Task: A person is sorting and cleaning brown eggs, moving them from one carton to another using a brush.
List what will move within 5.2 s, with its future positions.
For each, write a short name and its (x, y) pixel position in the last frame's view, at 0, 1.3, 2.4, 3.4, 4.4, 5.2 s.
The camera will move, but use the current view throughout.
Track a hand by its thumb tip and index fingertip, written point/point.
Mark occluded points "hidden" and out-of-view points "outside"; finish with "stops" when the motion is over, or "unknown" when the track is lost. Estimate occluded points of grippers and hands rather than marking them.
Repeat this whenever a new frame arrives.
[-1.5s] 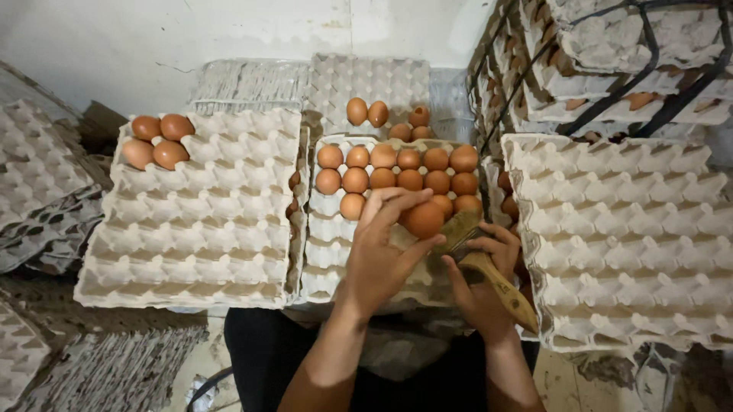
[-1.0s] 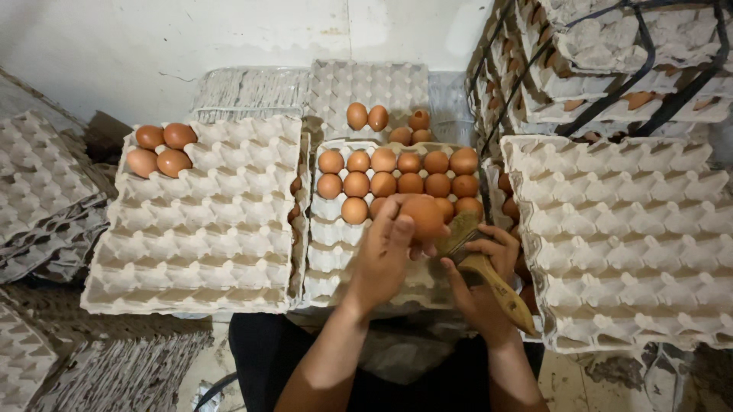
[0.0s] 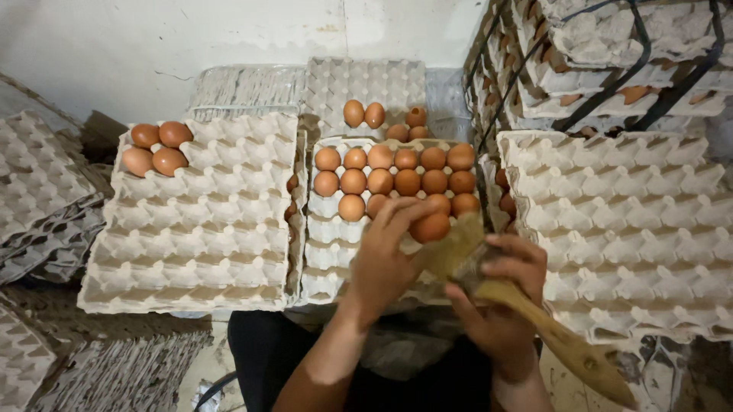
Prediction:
wooden-handled paintbrush: (515, 300) (499, 276) (516, 272) (596, 266) (513, 283) (480, 269)
brown egg: (168, 161) (168, 161) (168, 161) (168, 161) (168, 161) (264, 183)
left hand: (443, 243)/(435, 203) (416, 222)/(429, 207) (422, 220)/(434, 217) (441, 229)/(434, 206) (369, 265)/(364, 225) (191, 149)/(144, 138)
right hand: (451, 286)/(489, 269) (434, 263)/(460, 258) (455, 258)/(491, 244) (532, 225)/(552, 242) (465, 265)/(483, 270) (445, 260)/(469, 250)

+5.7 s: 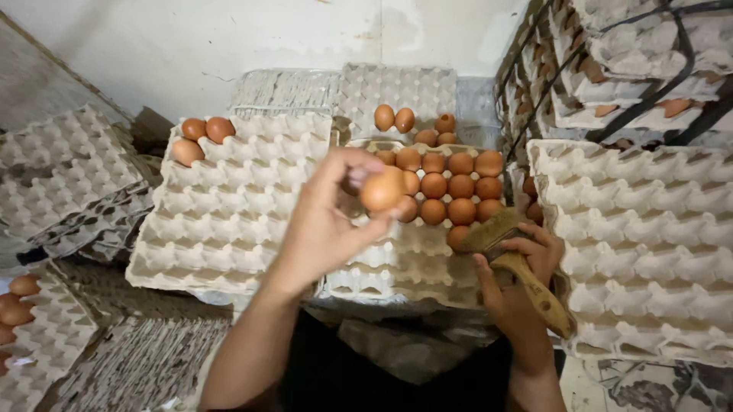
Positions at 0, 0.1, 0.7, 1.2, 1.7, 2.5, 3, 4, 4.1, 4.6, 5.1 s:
wooden-handled paintbrush: (518, 267) (520, 268) (521, 267) (535, 295) (570, 259) (535, 284) (536, 277) (529, 275) (540, 253) (604, 271) (575, 272)
brown egg: (383, 189) (406, 193) (423, 193) (453, 220) (461, 229) (448, 220) (449, 219) (452, 218) (455, 226) (443, 216) (466, 220)
left hand: (402, 212)/(381, 169) (421, 218)/(400, 163) (398, 183)/(444, 175) (446, 225)/(462, 201) (456, 234)/(472, 208) (429, 210)/(460, 203) (441, 216)/(462, 206) (442, 216)/(470, 213) (439, 215)/(466, 213) (458, 236)/(440, 201) (455, 228)/(465, 200)
right hand: (480, 254)/(505, 248) (481, 256)/(506, 250) (484, 254)/(509, 246) (471, 279)/(512, 264) (495, 246)/(537, 228) (465, 286)/(493, 258) (467, 278)/(493, 254) (468, 263)/(499, 247) (501, 223)/(513, 243) (543, 236)/(588, 234) (511, 244)/(552, 239)

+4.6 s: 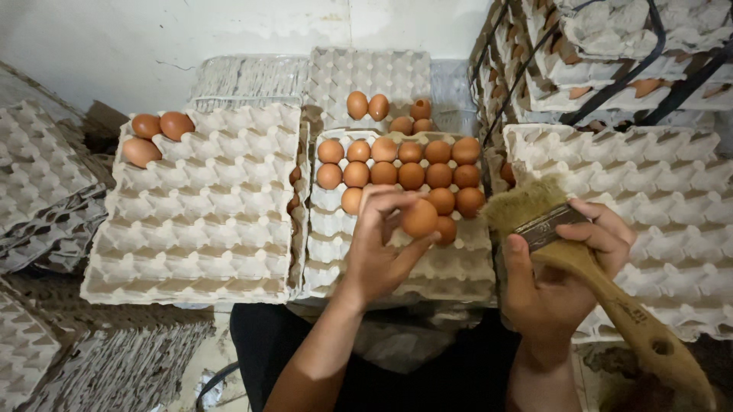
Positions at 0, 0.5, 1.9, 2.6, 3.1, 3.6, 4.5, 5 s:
wooden-handled paintbrush: (584, 269) (555, 271) (622, 298) (511, 285) (490, 278) stops
brown egg: (418, 217) (442, 220) hidden hidden hidden hidden (471, 227) (471, 227)
brown egg: (176, 125) (176, 125) (176, 125) (176, 125) (176, 125) (182, 123) (433, 212) (430, 214)
left hand: (435, 235)/(415, 200) (432, 227)/(442, 196) (477, 241)/(475, 224) (203, 166)/(188, 126) (187, 148)/(180, 127) (174, 146)/(170, 117) (447, 236)/(421, 199) (435, 231)/(422, 189)
right hand: (522, 234)/(567, 231) (489, 243)/(531, 237) (550, 260)/(604, 266) (462, 269)/(483, 269) (448, 269)/(475, 254) (452, 271)/(475, 258) (451, 272)/(467, 276) (453, 271)/(469, 275)

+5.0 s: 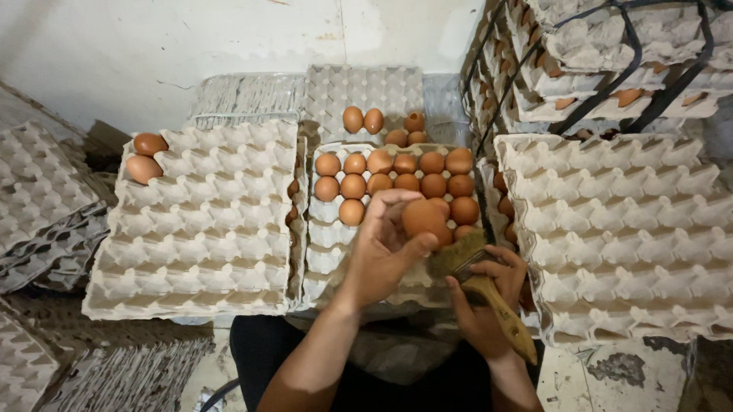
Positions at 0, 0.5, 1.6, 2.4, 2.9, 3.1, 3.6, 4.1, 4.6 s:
wooden-handled paintbrush: (487, 290) (488, 288) (524, 249) (517, 276) (518, 263) (511, 271) (513, 271) (532, 281) (489, 282)
brown egg: (424, 221) (414, 221) (436, 246) (421, 237) (422, 244) (420, 242) (413, 237) stops
left hand: (431, 239)/(417, 198) (409, 226)/(400, 194) (423, 232)/(444, 228) (399, 218)/(425, 213) (422, 228)/(441, 219) (421, 230)/(438, 225) (423, 227)/(445, 231) (414, 252)/(406, 217) (397, 283)/(388, 243)
right hand: (451, 278)/(467, 282) (454, 278)/(479, 269) (471, 234)/(501, 234) (452, 273)/(481, 247) (454, 252)/(478, 249) (445, 263)/(466, 267) (450, 264)/(474, 265) (483, 263)/(515, 253) (450, 268)/(480, 259)

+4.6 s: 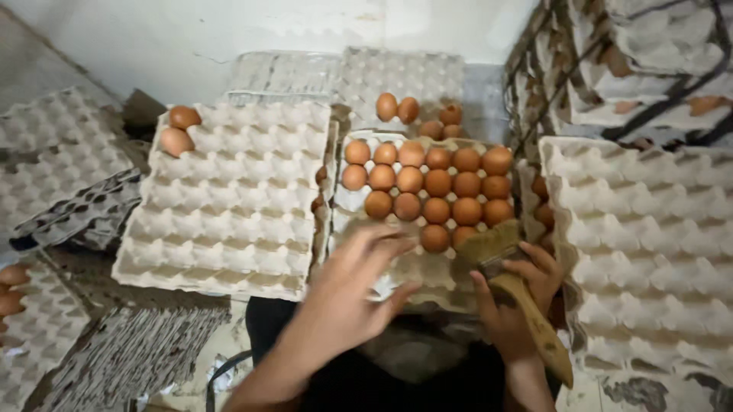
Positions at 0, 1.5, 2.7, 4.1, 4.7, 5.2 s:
wooden-handled paintbrush: (515, 292) (511, 286) (605, 276) (540, 285) (540, 302) (570, 298)
pale brown egg: (176, 141) (421, 207) (449, 231) (443, 222) (448, 219) (458, 231)
left hand: (420, 286)/(414, 243) (438, 228)/(422, 182) (467, 248)/(453, 206) (428, 214)/(451, 207) (435, 221)/(455, 203) (459, 251)/(465, 207)
right hand: (474, 273)/(508, 267) (468, 271)/(489, 273) (535, 231)/(586, 236) (461, 277)/(491, 287) (460, 295)/(494, 268) (486, 275)/(507, 284)

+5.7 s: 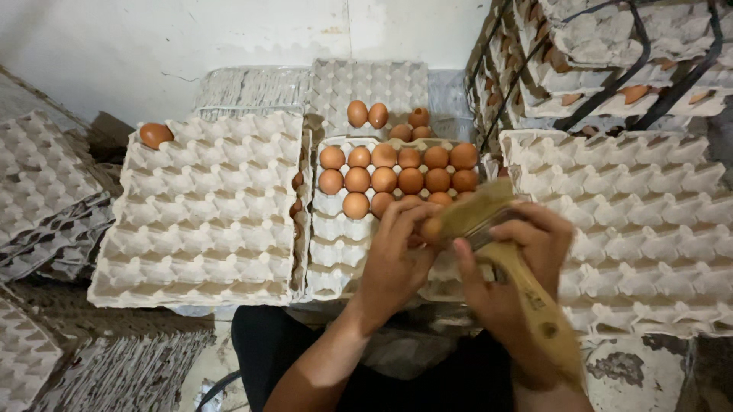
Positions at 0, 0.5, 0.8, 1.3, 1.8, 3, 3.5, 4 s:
wooden-handled paintbrush: (512, 263) (512, 269) (559, 266) (497, 285) (502, 273) (504, 270) (474, 282) (477, 280)
pale brown egg: (432, 229) (430, 231) (427, 225) (412, 234) (413, 231) (329, 207) stops
brown egg: (156, 135) (156, 135) (156, 135) (156, 135) (156, 135) (156, 135) (160, 131) (126, 91)
left hand: (437, 241)/(437, 209) (437, 241)/(436, 211) (439, 242)/(422, 201) (392, 214)/(421, 212) (404, 222)/(419, 218) (314, 240)/(319, 203) (154, 151)/(168, 122) (147, 101)/(119, 70)
right hand: (460, 239)/(496, 233) (457, 245)/(493, 234) (501, 231)/(544, 233) (444, 275)/(468, 256) (445, 262)/(473, 246) (458, 257)/(473, 271) (439, 273)/(458, 270) (442, 272)/(466, 259)

